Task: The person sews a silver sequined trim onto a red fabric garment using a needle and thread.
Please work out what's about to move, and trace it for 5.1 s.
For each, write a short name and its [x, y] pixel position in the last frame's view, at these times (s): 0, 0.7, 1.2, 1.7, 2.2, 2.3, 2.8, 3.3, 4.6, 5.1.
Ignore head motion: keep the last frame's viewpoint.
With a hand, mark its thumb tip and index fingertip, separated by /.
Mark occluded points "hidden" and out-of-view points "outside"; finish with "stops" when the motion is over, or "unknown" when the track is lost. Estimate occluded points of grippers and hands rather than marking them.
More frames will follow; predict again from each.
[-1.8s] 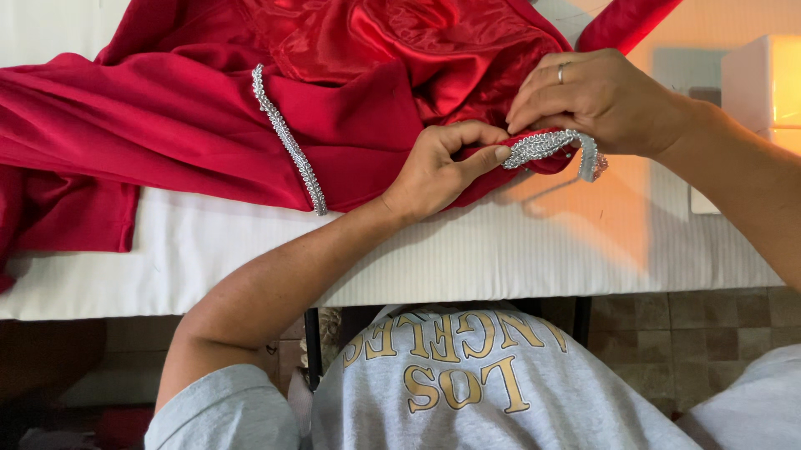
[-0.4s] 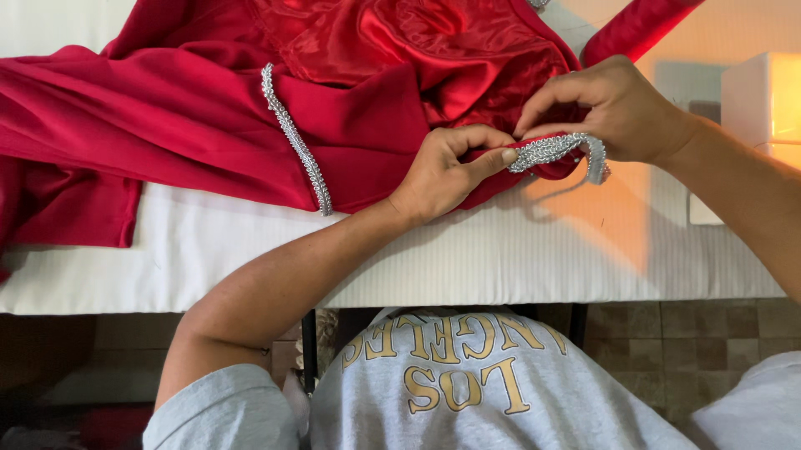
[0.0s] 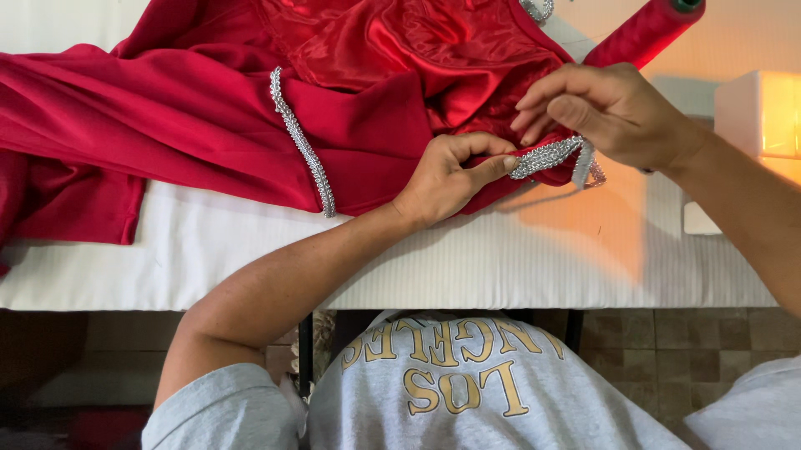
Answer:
sewing needle with thread: hidden hidden hidden [527, 184] [523, 183] [523, 183] [526, 182] [527, 183] [526, 182] [533, 150]
left hand: [515, 161]/[519, 163] [515, 153]/[517, 156] [514, 154]/[516, 157] [523, 170]/[529, 159] [523, 172]/[527, 161] [522, 172]/[526, 160] [522, 174]/[522, 165] [522, 174]/[524, 167] [522, 172]/[534, 161] [522, 177]/[535, 167]
right hand: [552, 107]/[521, 108] [506, 306]/[490, 285] [440, 388]/[442, 380] [526, 201]/[513, 200] [524, 199]/[512, 200] [524, 199]/[512, 200] [531, 198]/[516, 203] [530, 198]/[519, 203] [529, 197]/[543, 181] [540, 176]/[564, 177]

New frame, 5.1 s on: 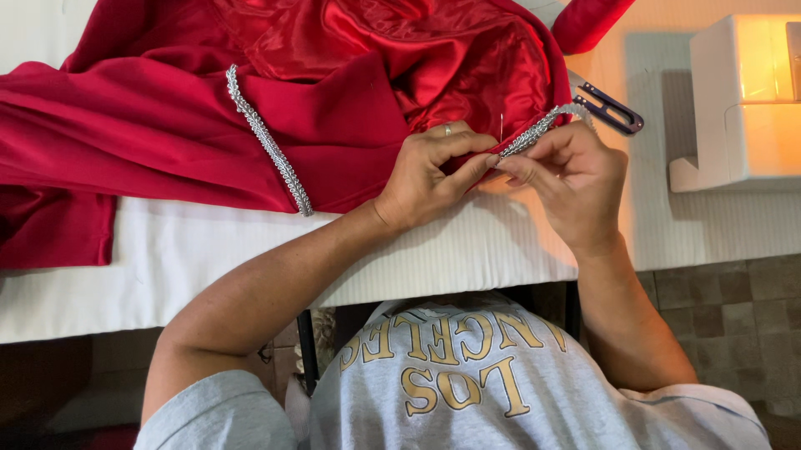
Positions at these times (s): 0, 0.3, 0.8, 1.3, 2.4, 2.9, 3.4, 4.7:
sewing needle with thread: [502, 129] [501, 131] [497, 139] [500, 123] hidden hidden [513, 1] hidden
left hand: [493, 157]/[504, 146] [494, 161]/[499, 151] [491, 159]/[495, 151] [488, 177]/[497, 142] [480, 156]/[501, 134] [494, 161]/[501, 135] [493, 151]/[490, 140] [489, 139]/[493, 133]
right hand: [511, 155]/[536, 153] [589, 155]/[588, 151] [500, 136]/[495, 137] [498, 116]/[499, 119] unknown

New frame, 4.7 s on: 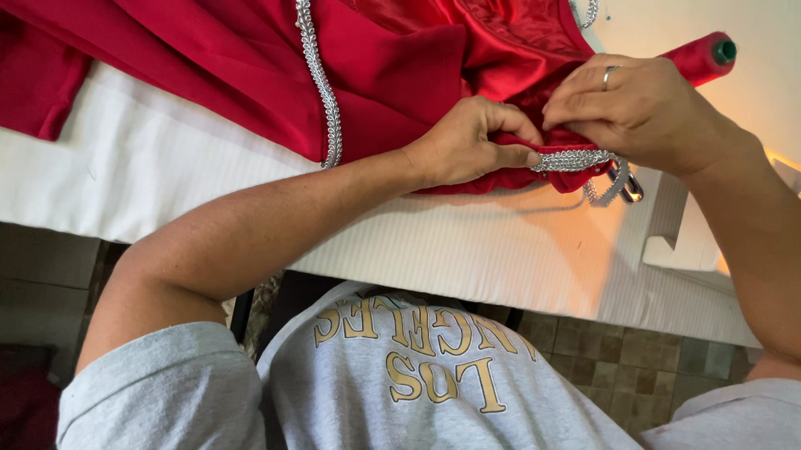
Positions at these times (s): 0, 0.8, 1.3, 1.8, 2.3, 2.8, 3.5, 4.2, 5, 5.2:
silver sequined trim: [573, 160] [575, 161] [575, 160] [576, 164] [577, 159] [576, 160] [575, 161] [577, 164] [578, 154] [569, 143]
left hand: [540, 159]/[545, 155] [543, 158]/[547, 149] [542, 156]/[546, 149] [544, 158]/[549, 151] [543, 156]/[549, 146] [542, 154]/[548, 147] [542, 155]/[548, 147] [543, 155]/[548, 146] [543, 153]/[541, 151] [539, 142]/[544, 142]
right hand: [555, 110]/[547, 121] [561, 115]/[549, 128] [564, 110]/[552, 120] [563, 119]/[551, 128] [558, 128]/[548, 124] [558, 122]/[547, 127] [561, 125]/[548, 125] [558, 135]/[547, 135] [547, 175]/[546, 140] [544, 156]/[540, 153]

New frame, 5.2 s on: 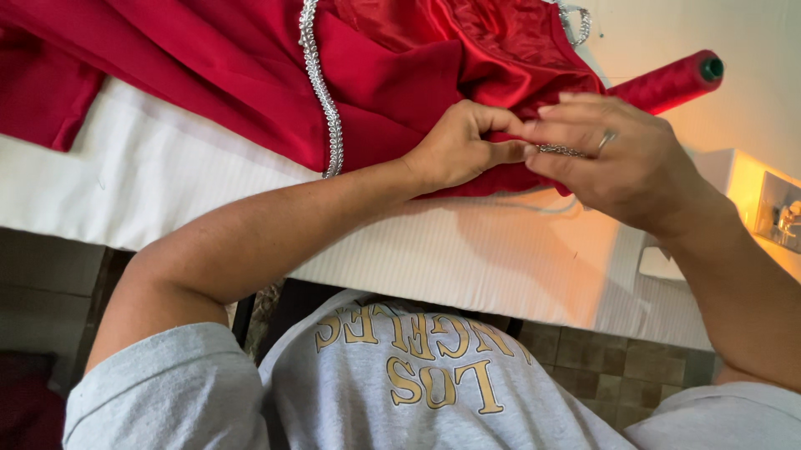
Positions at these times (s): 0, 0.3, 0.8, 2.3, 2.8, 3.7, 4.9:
silver sequined trim: [559, 150] [573, 132] [563, 133] [566, 156] stops
sewing needle with thread: hidden hidden hidden [529, 172] [528, 172] [533, 176] [542, 135]
left hand: [531, 149]/[535, 149] [537, 142]/[536, 142] [533, 144]/[536, 140] [531, 168]/[523, 159] [527, 170]/[528, 162] [528, 171]/[536, 160] [529, 168]/[538, 159]
right hand: [536, 162]/[532, 159] [508, 269]/[504, 266] [480, 311]/[468, 325] [528, 188]/[518, 187] [527, 187]/[518, 189] [522, 199]/[525, 189] [625, 98]/[621, 102]

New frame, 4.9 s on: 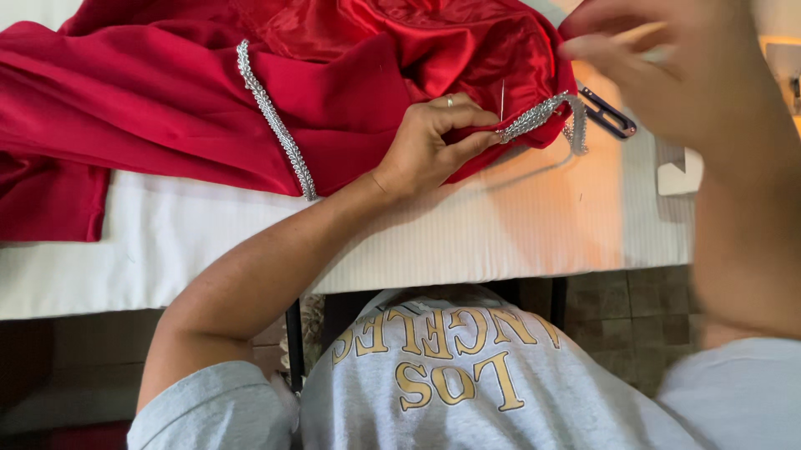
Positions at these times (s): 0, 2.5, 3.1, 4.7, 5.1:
red fabric garment: [305, 93] [309, 91] [317, 80] [263, 88] [219, 93]
silver sequined trim: [533, 117] [535, 108] [538, 113] [430, 16] [442, 196]
right hand: [566, 37]/[567, 42] outside [521, 76]/[509, 72] outside [446, 186]/[453, 185]

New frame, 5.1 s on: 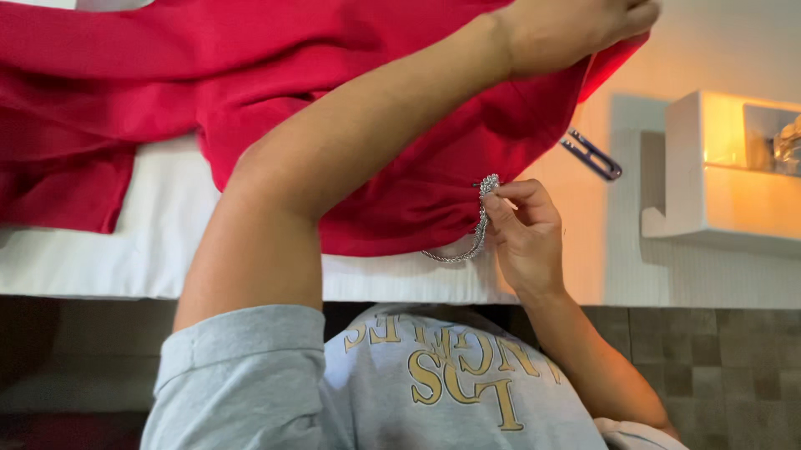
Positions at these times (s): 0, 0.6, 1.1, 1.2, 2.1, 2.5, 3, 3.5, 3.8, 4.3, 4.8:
red fabric garment: [307, 69] [394, 92] [377, 104] [382, 105] [367, 101] stops
silver sequined trim: [486, 206] [506, 211] [479, 202] [484, 203] [460, 219] [466, 214] [465, 215] [471, 217] [476, 218] [470, 223] [473, 224]
left hand: [610, 8]/[617, 17] [351, 186]/[403, 165] [436, 286]/[440, 257] [451, 276]/[454, 231] [477, 195]/[468, 200] [481, 191]/[474, 195] [482, 192]/[463, 195] [487, 201]/[477, 205] [493, 199]/[477, 208] [485, 213]/[470, 203] [489, 214]/[472, 195]
right hand: [492, 198]/[497, 198] [517, 216]/[522, 211] [486, 208]/[497, 202] [493, 208]/[503, 205] [482, 234]/[487, 228] [607, 223]/[605, 218] [698, 233]/[679, 218] [606, 230]/[604, 229] [524, 222]/[524, 216] [510, 215]/[510, 217] [510, 214]/[509, 221]

